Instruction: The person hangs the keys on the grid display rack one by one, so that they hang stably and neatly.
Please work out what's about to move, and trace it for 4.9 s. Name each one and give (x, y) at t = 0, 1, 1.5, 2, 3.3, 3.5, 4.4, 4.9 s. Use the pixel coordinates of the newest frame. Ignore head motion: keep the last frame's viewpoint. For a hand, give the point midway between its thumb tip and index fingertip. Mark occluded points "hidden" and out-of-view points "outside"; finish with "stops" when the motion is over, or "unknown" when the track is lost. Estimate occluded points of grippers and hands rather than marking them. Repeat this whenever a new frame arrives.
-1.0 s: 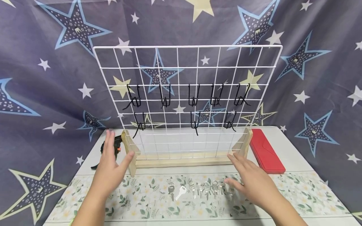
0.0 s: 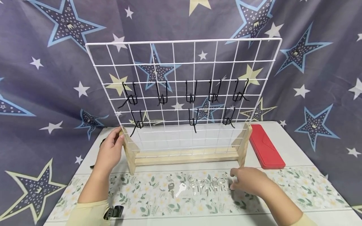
silver key with ring: (231, 186) (228, 184) (226, 183) (221, 169) (231, 133) (231, 132) (228, 128) (227, 127)
right hand: (228, 183) (224, 184) (223, 178) (217, 165) (231, 127) (230, 125) (227, 122) (226, 121)

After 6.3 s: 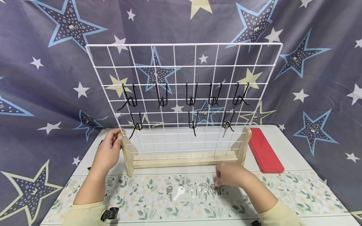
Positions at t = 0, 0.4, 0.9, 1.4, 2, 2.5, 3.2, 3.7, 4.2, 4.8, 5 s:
silver key with ring: (220, 188) (218, 187) (218, 186) (218, 186) (221, 184) (221, 182) (210, 173) (204, 165) (199, 160) (195, 149) (194, 145)
right hand: (213, 182) (214, 185) (216, 183) (213, 183) (219, 180) (218, 177) (208, 169) (201, 159) (199, 154) (196, 144) (195, 139)

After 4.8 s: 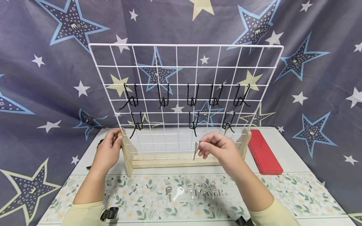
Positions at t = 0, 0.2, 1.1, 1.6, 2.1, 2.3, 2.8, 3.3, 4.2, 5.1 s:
silver key with ring: (196, 149) (194, 145) (192, 135) (192, 133) stops
right hand: (197, 144) (195, 140) (193, 131) (193, 128) (192, 125) (192, 125) (196, 132) (198, 151) (207, 183) (209, 185)

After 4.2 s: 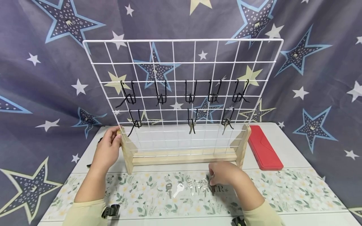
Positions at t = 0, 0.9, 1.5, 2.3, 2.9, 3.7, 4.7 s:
silver key with ring: (212, 186) (212, 184) (212, 183) (201, 174) (195, 169) (178, 163) (155, 158)
right hand: (207, 180) (208, 182) (210, 179) (200, 169) (194, 165) (177, 159) (154, 152)

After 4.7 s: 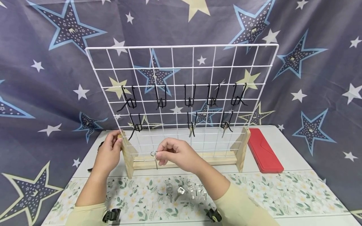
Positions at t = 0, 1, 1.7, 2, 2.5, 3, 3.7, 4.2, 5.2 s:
silver key with ring: (156, 160) (134, 154) (132, 149) (133, 145) (135, 141) (136, 137) (137, 133) stops
right hand: (154, 154) (132, 146) (129, 139) (131, 137) (134, 133) (135, 130) (136, 128) (143, 132) (172, 150)

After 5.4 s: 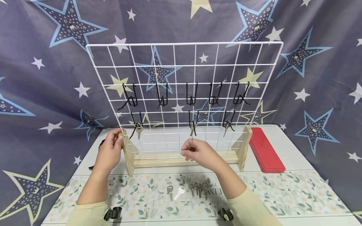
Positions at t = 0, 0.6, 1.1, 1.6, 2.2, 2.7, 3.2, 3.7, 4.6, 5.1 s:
silver key with ring: (206, 189) (206, 189) (206, 189) (204, 189) (205, 189) (204, 188) (202, 180) (203, 168) (220, 152) (236, 139)
right hand: (178, 152) (194, 173) (196, 182) (199, 183) (201, 183) (203, 181) (202, 174) (202, 161) (220, 145) (237, 131)

